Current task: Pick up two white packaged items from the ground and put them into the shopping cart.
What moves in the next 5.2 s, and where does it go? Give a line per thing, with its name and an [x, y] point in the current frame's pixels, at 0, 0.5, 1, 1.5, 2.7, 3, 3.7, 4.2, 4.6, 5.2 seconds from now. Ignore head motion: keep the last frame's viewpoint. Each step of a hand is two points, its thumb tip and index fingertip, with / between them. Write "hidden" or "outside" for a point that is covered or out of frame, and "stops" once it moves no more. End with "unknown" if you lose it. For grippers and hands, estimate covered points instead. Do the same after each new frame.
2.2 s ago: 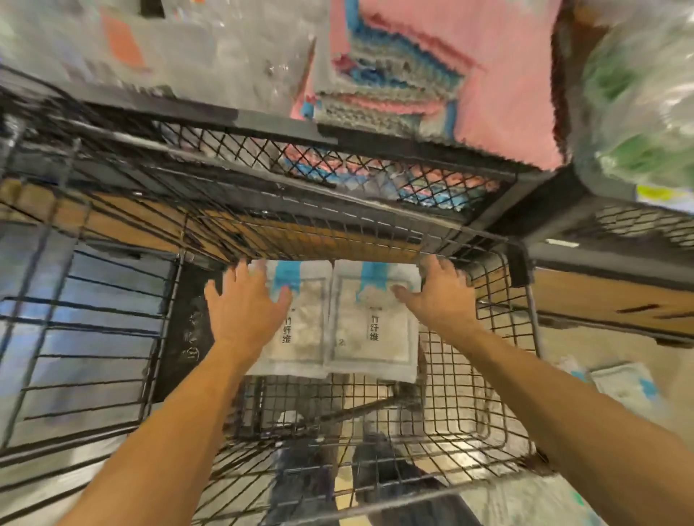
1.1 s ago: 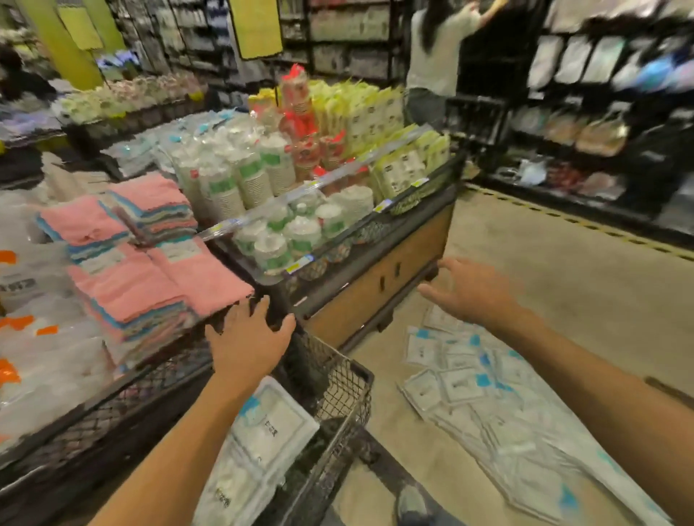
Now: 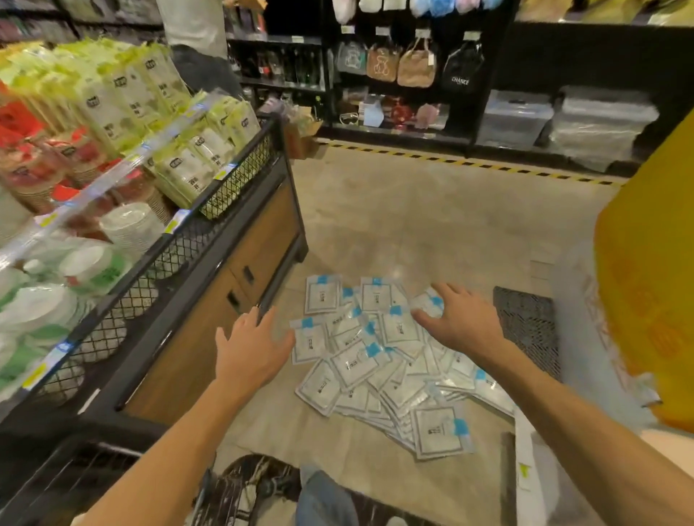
white cloth packet with blue tab: [321, 387] [321, 387] [321, 387] [323, 386] [285, 302] [230, 264] outside outside hidden outside
white cloth packet with blue tab: [359, 362] [359, 362] [359, 362] [356, 363] [356, 300] [323, 247] [161, 287] outside outside outside
left hand: [292, 326]/[271, 302] [304, 315]/[294, 299] [315, 364]/[308, 351] [321, 386]/[306, 376] [279, 308]/[273, 298] [223, 273]/[216, 264] outside unknown
right hand: [411, 308]/[432, 283] [378, 304]/[398, 292] [367, 355]/[384, 346] [361, 364]/[385, 371] [369, 288]/[368, 288] [337, 229]/[335, 235] [159, 243]/[151, 249] outside outside outside

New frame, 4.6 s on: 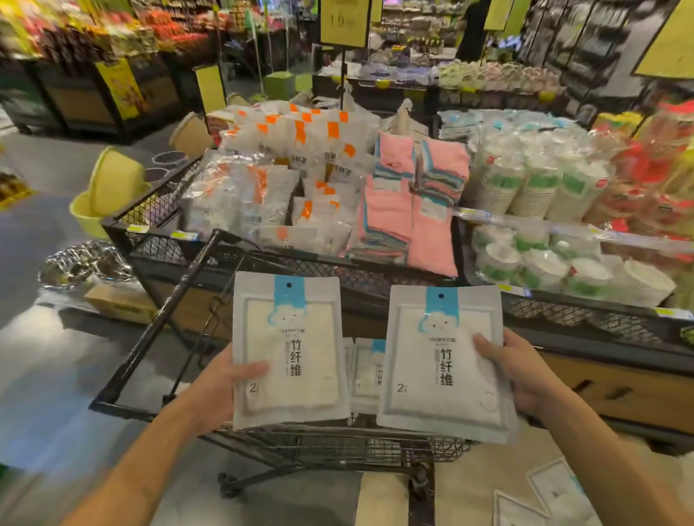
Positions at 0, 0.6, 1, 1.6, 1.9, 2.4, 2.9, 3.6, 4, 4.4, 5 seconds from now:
white cloth packet with blue tab: [290, 349] [315, 332] [321, 346] [325, 369] stops
white cloth packet with blue tab: [446, 360] [420, 347] [394, 358] [383, 381] stops
left hand: [271, 367]/[275, 338] [307, 341]/[304, 330] [314, 353]/[313, 345] [316, 372]/[300, 358] [318, 368]/[310, 349] [329, 301]/[317, 280] [355, 263]/[344, 244] [613, 429]/[612, 383] outside outside [588, 510]/[590, 494]
right hand: [473, 338]/[467, 331] [438, 321]/[435, 320] [406, 337]/[405, 335] [389, 363]/[400, 367] [387, 356]/[411, 344] [387, 306]/[403, 292] [441, 294]/[471, 283] outside outside outside outside

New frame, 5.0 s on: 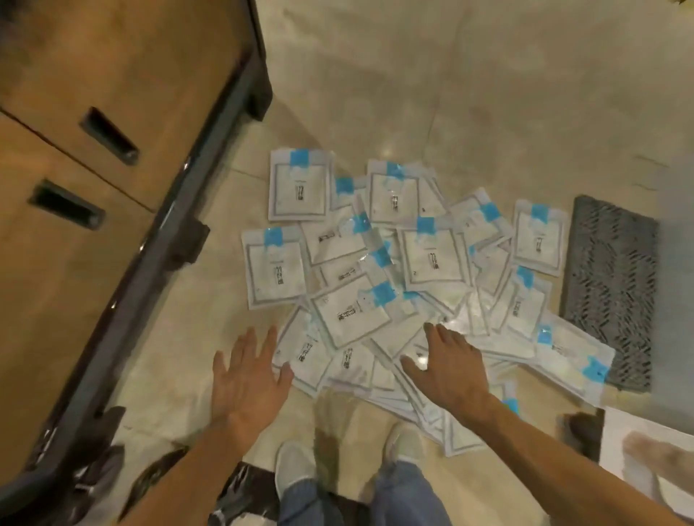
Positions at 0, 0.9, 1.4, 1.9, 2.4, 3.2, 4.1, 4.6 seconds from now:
white cloth packet with blue tab: [305, 350] [305, 352] [279, 340] outside hidden hidden hidden hidden
white cloth packet with blue tab: [355, 307] [364, 320] [382, 345] [462, 263] hidden hidden hidden hidden
left hand: [284, 354]/[268, 319] [300, 354]/[283, 342] [264, 357]/[260, 340] outside unknown
right hand: [400, 354]/[429, 333] [370, 327]/[394, 334] [401, 335]/[402, 332] [529, 211]/[492, 203] unknown

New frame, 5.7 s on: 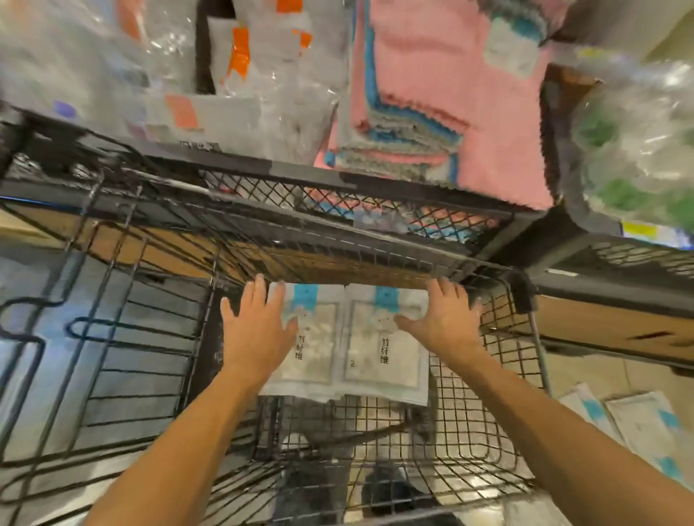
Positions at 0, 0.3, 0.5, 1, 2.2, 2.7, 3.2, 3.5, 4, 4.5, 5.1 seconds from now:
white cloth packet with blue tab: hidden hidden hidden hidden [536, 496] [536, 496] [536, 496] [531, 490] [534, 494] [617, 521] outside
left hand: [295, 312]/[277, 276] [294, 288]/[259, 239] [306, 264]/[262, 188] outside/[682, 279] outside outside [558, 517]/[564, 495] [528, 495]/[532, 462] [531, 487]/[532, 474] [604, 509]/[613, 501] outside
right hand: [393, 315]/[425, 281] [444, 294]/[482, 238] [540, 309]/[589, 233] unknown

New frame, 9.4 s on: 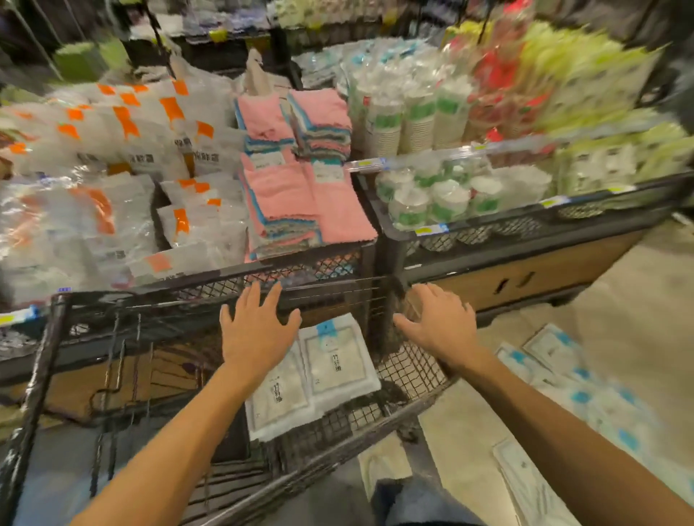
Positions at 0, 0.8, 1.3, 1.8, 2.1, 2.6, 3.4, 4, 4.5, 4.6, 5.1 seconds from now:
white cloth packet with blue tab: hidden [524, 465] [524, 465] [524, 465] [524, 465] [524, 465] [520, 452] [634, 355] [675, 277] [672, 296] [468, 388]
white cloth packet with blue tab: hidden [578, 512] [578, 512] [578, 512] [578, 512] [578, 512] outside outside outside outside [608, 362]
left hand: [297, 305]/[275, 276] [592, 402]/[581, 353] outside [664, 434]/[662, 408] [588, 437]/[588, 420] [526, 463]/[514, 440] [506, 452]/[510, 439] [625, 360]/[604, 341] [668, 298]/[611, 264] [674, 322]/[593, 281] [449, 417]/[411, 373]
right hand: [392, 311]/[412, 285] outside outside outside outside [588, 517]/outside outside outside outside outside [656, 345]/[636, 324]

